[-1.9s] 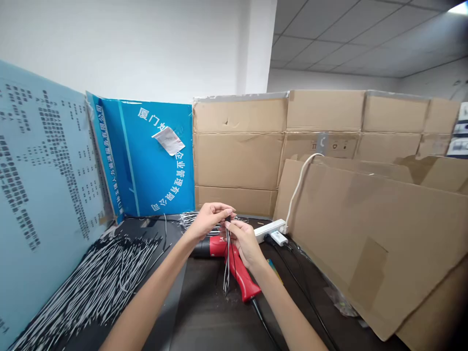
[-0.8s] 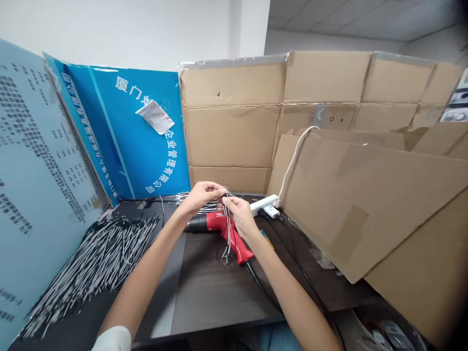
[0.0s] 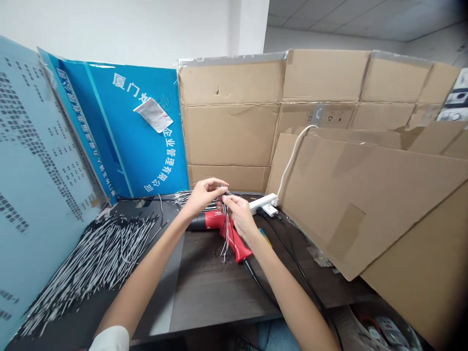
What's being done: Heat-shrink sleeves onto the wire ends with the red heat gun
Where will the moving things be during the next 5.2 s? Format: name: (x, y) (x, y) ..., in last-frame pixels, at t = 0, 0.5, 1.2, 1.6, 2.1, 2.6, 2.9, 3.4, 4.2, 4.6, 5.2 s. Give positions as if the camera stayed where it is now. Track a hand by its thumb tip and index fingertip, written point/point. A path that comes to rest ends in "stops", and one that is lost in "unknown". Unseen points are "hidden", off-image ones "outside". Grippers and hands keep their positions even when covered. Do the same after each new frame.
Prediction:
red heat gun: (220, 222) (220, 222) (220, 222) (220, 222) (220, 222) (220, 222) (220, 222) (220, 222) (256, 186) (247, 188) (235, 192)
small bundle of black and white wires: (227, 223) (227, 223) (228, 222) (233, 213) (233, 213) (230, 216) (229, 218) (210, 207) (194, 195) (178, 190) (182, 189)
left hand: (227, 189)/(228, 185) (222, 182)/(226, 183) (224, 182)/(229, 194) (234, 207)/(231, 212) (240, 197)/(243, 195) (240, 197)/(240, 205) (239, 196)/(240, 205) (221, 187)/(224, 192) (203, 174)/(208, 179) (187, 169)/(191, 176) (189, 175)/(191, 185)
right hand: (223, 196)/(220, 199) (223, 197)/(220, 199) (225, 196)/(222, 199) (236, 188)/(232, 188) (238, 188)/(235, 185) (236, 190)/(233, 187) (235, 189)/(231, 187) (229, 227)/(237, 228) (245, 203)/(251, 203) unknown

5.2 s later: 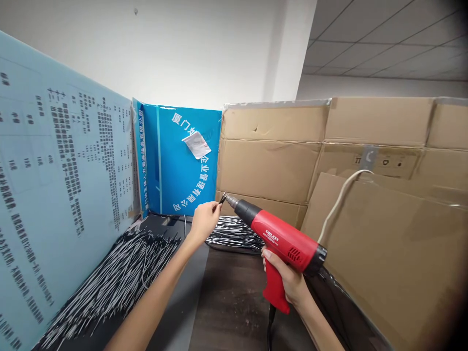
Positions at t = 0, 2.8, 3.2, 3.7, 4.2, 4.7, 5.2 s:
red heat gun: (276, 239) (278, 242) (287, 241) (286, 246) (286, 246) (290, 245) (267, 245)
small bundle of black and white wires: (212, 218) (215, 225) (213, 230) (213, 234) (212, 235) (210, 237) (199, 210)
left hand: (222, 205)/(221, 215) (225, 206)/(224, 216) (219, 204)/(220, 206) (213, 207)/(210, 216) (213, 210)/(210, 218) (213, 213)/(207, 222) (218, 188)/(222, 192)
right hand: (266, 252)/(264, 252) (267, 252)/(271, 259) (273, 251)/(269, 251) (275, 261)/(266, 256) (273, 260)/(265, 258) (275, 259)/(267, 256) (261, 258)/(258, 265)

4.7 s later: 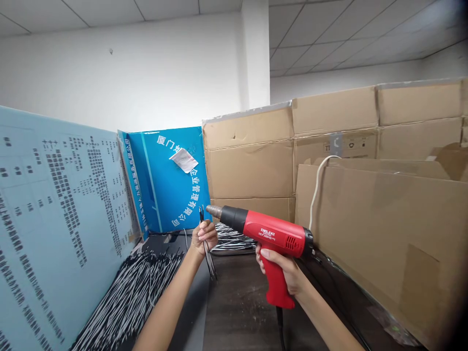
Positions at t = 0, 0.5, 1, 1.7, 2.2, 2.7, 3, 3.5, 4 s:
red heat gun: (271, 235) (255, 240) (235, 267) (245, 263) stops
small bundle of black and white wires: (206, 244) (190, 220) (230, 225) hidden hidden hidden hidden hidden hidden
left hand: (206, 221)/(202, 230) (205, 197)/(209, 200) (233, 221)/(240, 219) (184, 231)/(181, 233) (175, 267)/(169, 264) (173, 261)/(164, 262) (172, 258)/(165, 259) (173, 258)/(169, 260) (168, 254)/(164, 254)
right hand: (263, 250)/(258, 249) (256, 253)/(254, 261) (244, 279)/(243, 292) (247, 268)/(259, 283) stops

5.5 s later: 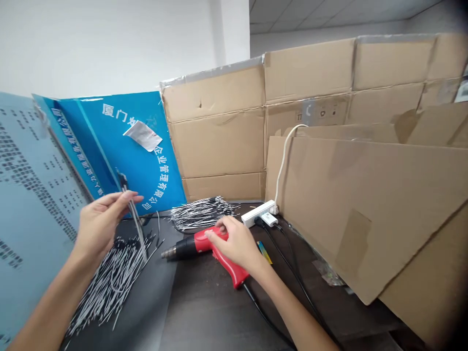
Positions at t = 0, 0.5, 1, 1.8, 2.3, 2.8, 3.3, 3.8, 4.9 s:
small bundle of black and white wires: (135, 214) (216, 236) (216, 242) (216, 242) (217, 242) (201, 258) (214, 204) (208, 214) (193, 238)
left hand: (145, 196)/(147, 196) (213, 212)/(217, 212) (206, 208)/(212, 205) (206, 210)/(213, 214) (213, 214)/(216, 220) (209, 223)/(213, 230) (206, 217)/(213, 213) (208, 217)/(219, 224) (192, 205)/(206, 209)
right hand: (208, 231)/(215, 230) (215, 221)/(210, 227) (211, 224)/(212, 236) (211, 224)/(213, 237) (212, 223)/(212, 234) (224, 221)/(215, 207) (215, 224)/(209, 232) (202, 234)/(200, 248) (193, 231)/(191, 230)

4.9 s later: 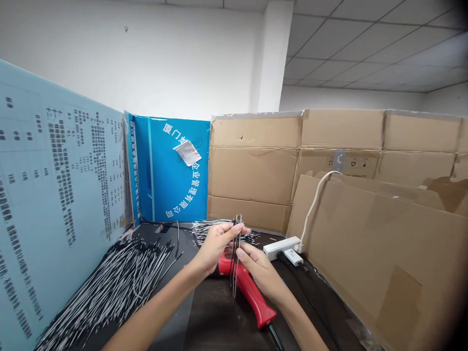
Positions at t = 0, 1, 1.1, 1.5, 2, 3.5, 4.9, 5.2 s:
small bundle of black and white wires: (236, 255) (240, 260) (241, 262) (240, 264) (239, 267) (244, 275) (243, 281) (243, 281)
left hand: (242, 224)/(248, 230) (238, 225)/(234, 210) (237, 225)/(236, 214) (238, 226)/(239, 220) (236, 224)/(238, 218) (241, 228)/(242, 219) (239, 229)/(239, 222) (239, 230)/(239, 226)
right hand: (239, 249)/(231, 248) (240, 237)/(236, 251) (240, 239)/(235, 252) (239, 240)/(233, 251) (236, 243)/(231, 256) (241, 244)/(235, 257) stops

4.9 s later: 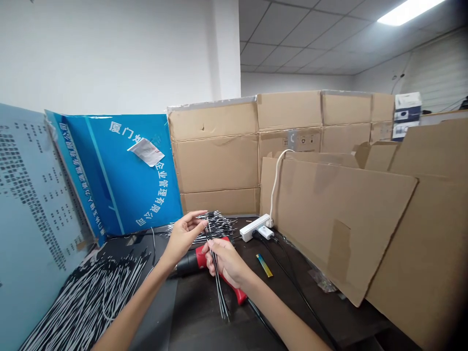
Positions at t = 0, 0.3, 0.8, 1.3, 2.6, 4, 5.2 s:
small bundle of black and white wires: (216, 270) (216, 270) (217, 270) (217, 269) (214, 267) (191, 293) (198, 279)
left hand: (207, 222)/(208, 214) (208, 222)/(208, 219) (208, 222)/(208, 220) (208, 222)/(207, 222) (212, 226)/(222, 234) (217, 272)/(202, 305) (217, 253)/(225, 240)
right hand: (209, 239)/(205, 251) (209, 239)/(205, 250) (209, 240)/(205, 251) (208, 240)/(204, 251) (208, 239)/(203, 253) (207, 255)/(222, 269) (223, 234)/(227, 248)

